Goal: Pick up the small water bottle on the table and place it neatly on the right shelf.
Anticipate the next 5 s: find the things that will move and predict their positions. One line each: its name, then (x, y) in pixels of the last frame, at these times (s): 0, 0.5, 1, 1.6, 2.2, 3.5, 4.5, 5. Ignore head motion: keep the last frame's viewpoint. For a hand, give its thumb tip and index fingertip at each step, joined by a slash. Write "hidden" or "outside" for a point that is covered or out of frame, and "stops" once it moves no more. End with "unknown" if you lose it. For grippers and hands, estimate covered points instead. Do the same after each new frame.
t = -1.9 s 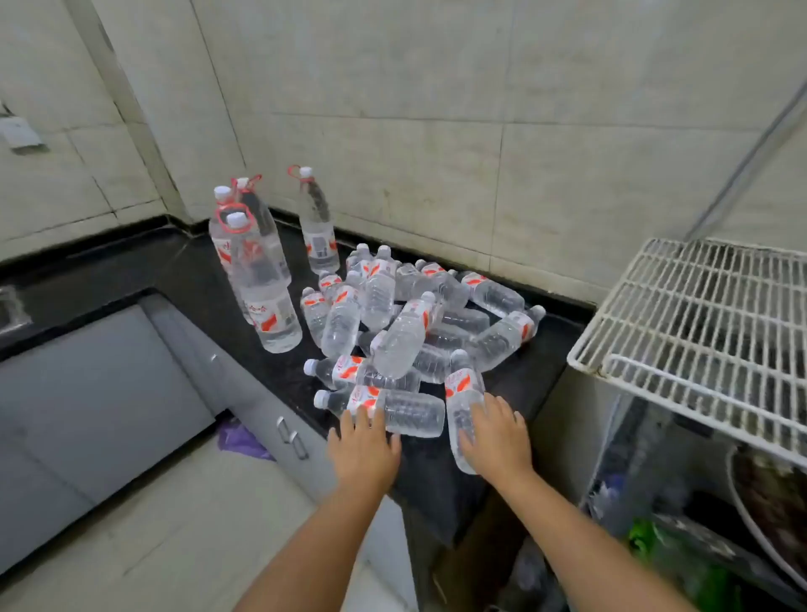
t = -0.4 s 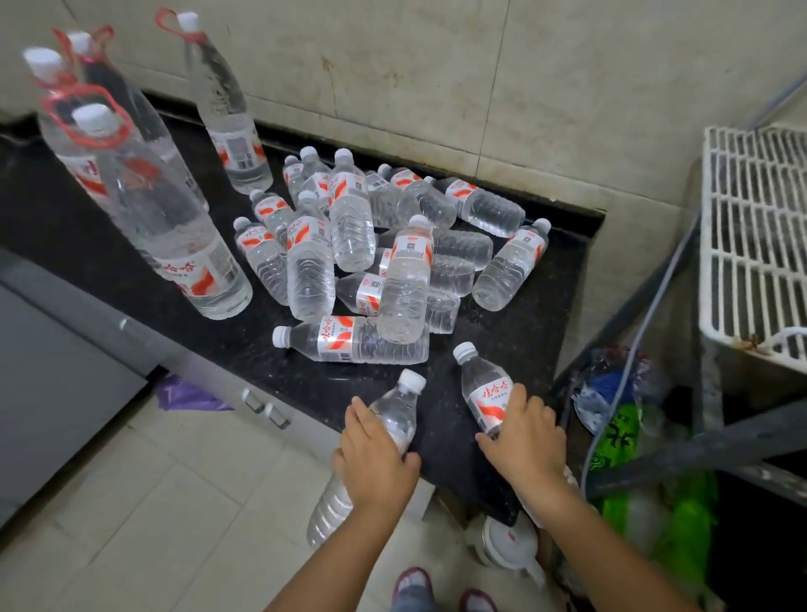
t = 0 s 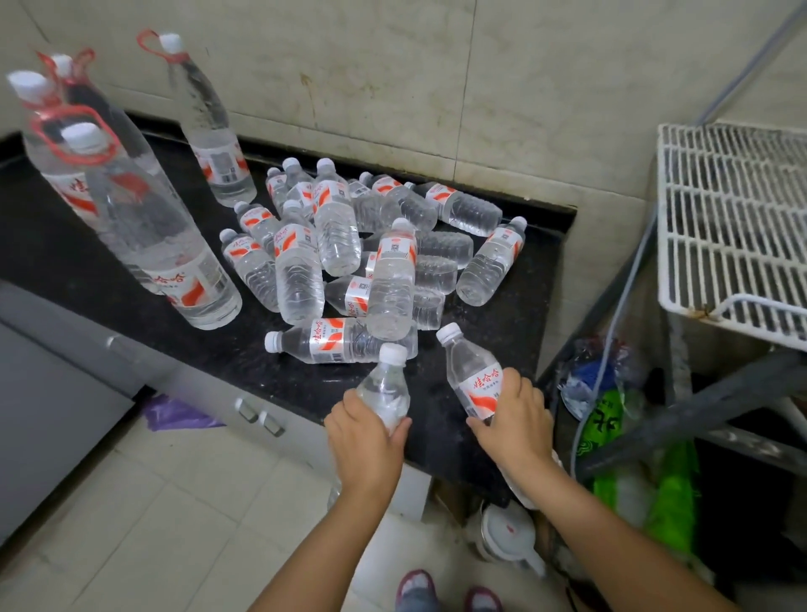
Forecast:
small clear water bottle with red and white label: (372, 427) (455, 181) outside outside outside outside outside outside
small clear water bottle with red and white label: (489, 406) (651, 166) outside outside outside outside outside outside
left hand: (407, 413)/(352, 386) (510, 163)/(429, 117) outside outside outside outside outside (733, 103)/(714, 53)
right hand: (466, 410)/(502, 366) (605, 167)/(715, 108) outside outside outside outside outside outside

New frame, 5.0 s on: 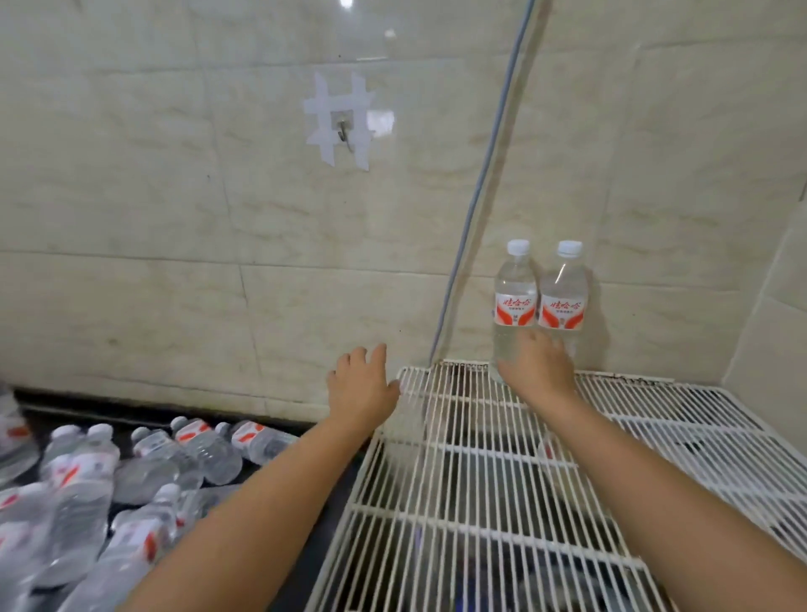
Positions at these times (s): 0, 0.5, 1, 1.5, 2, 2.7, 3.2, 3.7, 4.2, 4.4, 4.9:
small clear water bottle with red and white label: hidden outside outside outside outside outside (74, 499) (402, 357) (609, 324) (620, 319) (616, 319)
small clear water bottle with red and white label: hidden (90, 599) (78, 602) outside outside outside (172, 504) (555, 357) (695, 334) (705, 327) (695, 326)
left hand: (395, 370)/(377, 335) (94, 525)/(103, 486) outside outside outside outside (124, 493)/(70, 461) (433, 347)/(370, 317) (641, 313)/(567, 285) (651, 307)/(577, 290) (641, 344)/(590, 293)
right hand: (500, 358)/(515, 334) (148, 473)/(178, 448) (66, 598)/(143, 519) outside outside outside (178, 496)/(241, 448) (509, 359)/(563, 324) (647, 337)/(678, 315) (657, 335)/(688, 311) (667, 335)/(674, 312)

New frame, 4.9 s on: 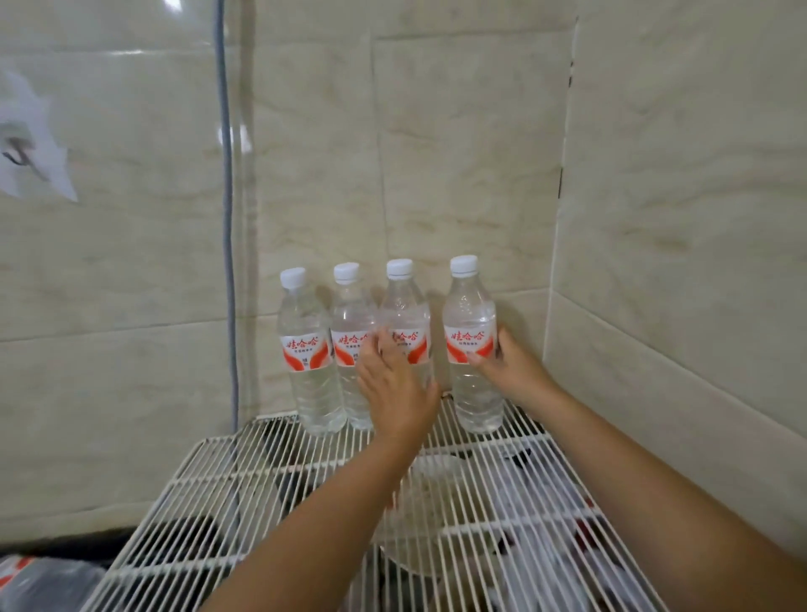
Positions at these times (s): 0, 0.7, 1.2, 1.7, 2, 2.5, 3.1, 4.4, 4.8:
small clear water bottle with red and white label: (308, 353) (308, 353) (300, 350) (271, 355) stops
small clear water bottle with red and white label: (406, 344) (400, 339) (372, 342) stops
small clear water bottle with red and white label: (472, 344) (453, 335) (451, 335) (423, 340) (427, 338) (426, 337) (425, 324) stops
left hand: (438, 367)/(379, 319) (417, 395)/(386, 323) (382, 379)/(288, 327) (353, 383)/(266, 323) (354, 383)/(272, 330) (347, 388)/(271, 334) (65, 523)/(62, 475) outside unknown
right hand: (459, 354)/(470, 324) (443, 382)/(458, 353) (439, 383)/(464, 351) (412, 384)/(439, 354) (413, 385)/(435, 358) (417, 387)/(444, 348) (174, 484)/(197, 450) outside outside

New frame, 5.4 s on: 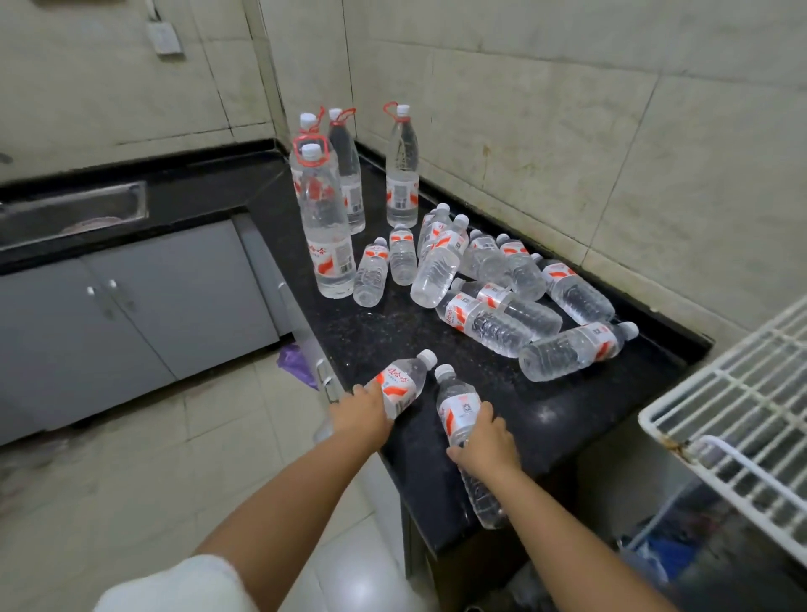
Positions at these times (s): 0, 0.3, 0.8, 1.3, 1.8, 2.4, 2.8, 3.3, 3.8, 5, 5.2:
small clear water bottle with red and white label: (381, 396) (380, 395) (386, 356) (637, 126) outside outside outside outside outside outside outside
small clear water bottle with red and white label: (468, 442) (473, 452) (483, 414) outside hidden hidden hidden outside outside outside outside
left hand: (387, 412)/(371, 382) (410, 405)/(378, 374) (408, 369)/(377, 344) (663, 157)/(595, 110) outside outside outside outside outside outside outside
right hand: (446, 445)/(482, 402) (443, 468)/(480, 421) (454, 403)/(501, 373) outside unknown

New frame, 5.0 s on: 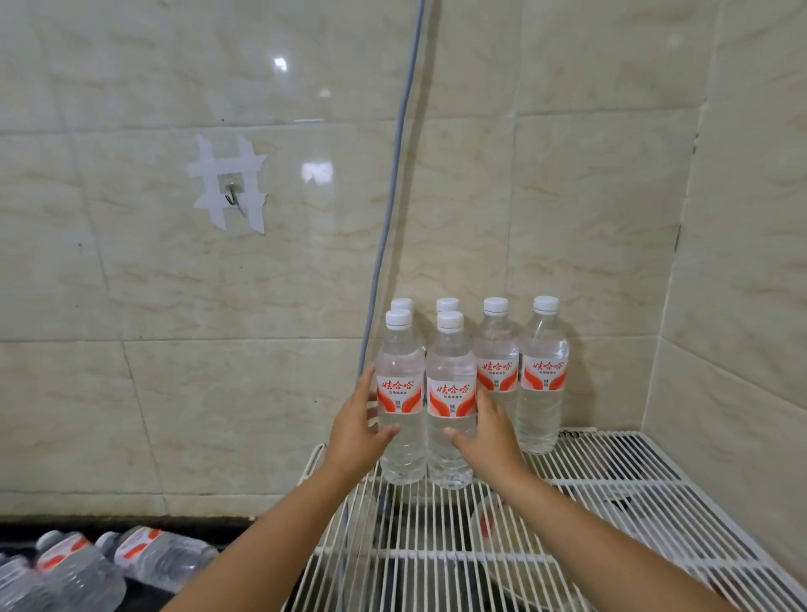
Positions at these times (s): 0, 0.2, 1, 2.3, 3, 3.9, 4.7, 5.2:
small clear water bottle with red and white label: (451, 399) (452, 407) (577, 417) stops
small clear water bottle with red and white label: outside outside outside outside outside outside (453, 432) (465, 437)
small clear water bottle with red and white label: outside outside outside outside outside outside (587, 448) (600, 442)
left hand: (402, 424)/(375, 360) (400, 424)/(378, 369) outside outside outside outside (491, 435)/(409, 401) (509, 444)/(434, 412)
right hand: (441, 427)/(463, 378) (441, 425)/(462, 385) outside/(62, 590) outside outside outside/(27, 541) (558, 444)/(608, 404) (582, 432)/(629, 394)

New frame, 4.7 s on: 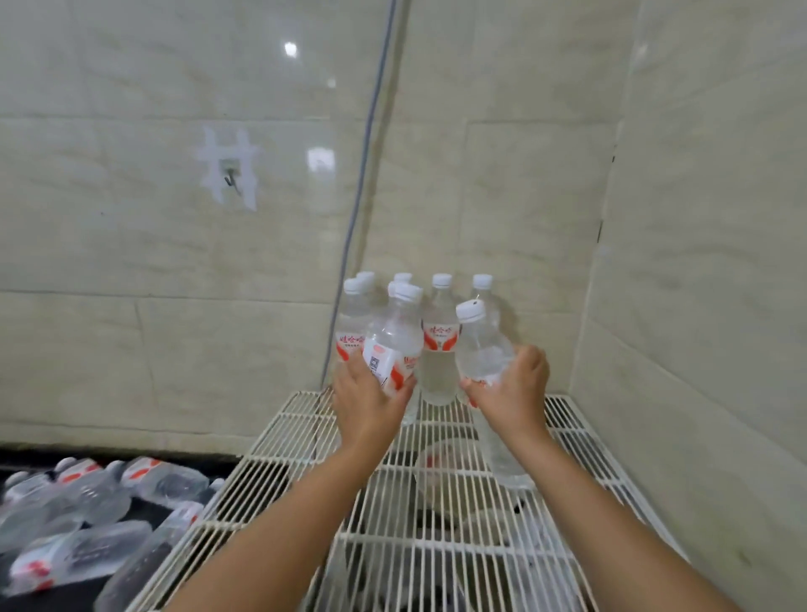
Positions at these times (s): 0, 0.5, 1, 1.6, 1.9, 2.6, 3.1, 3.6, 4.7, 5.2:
small clear water bottle with red and white label: (387, 368) (403, 375) (397, 382) (443, 361) (453, 350) (446, 347) (447, 349) (442, 348) (420, 357) hidden
small clear water bottle with red and white label: (496, 391) (512, 388) (519, 388) (511, 374) (520, 364) (488, 353) (489, 354) (483, 351) (459, 361) hidden
left hand: (415, 372)/(358, 346) (433, 383)/(381, 359) (432, 381)/(369, 361) (465, 350)/(415, 330) (473, 343)/(421, 327) (461, 398)/(432, 315) (442, 429)/(438, 331) (428, 447)/(438, 345) (82, 488)/(68, 470) outside
right hand: (464, 380)/(506, 353) (486, 375)/(529, 350) (498, 378)/(535, 354) (491, 361)/(518, 338) (502, 357)/(522, 334) (470, 347)/(487, 327) (466, 373)/(488, 357) (470, 373)/(482, 356) (135, 444)/(158, 407) outside/(39, 550)

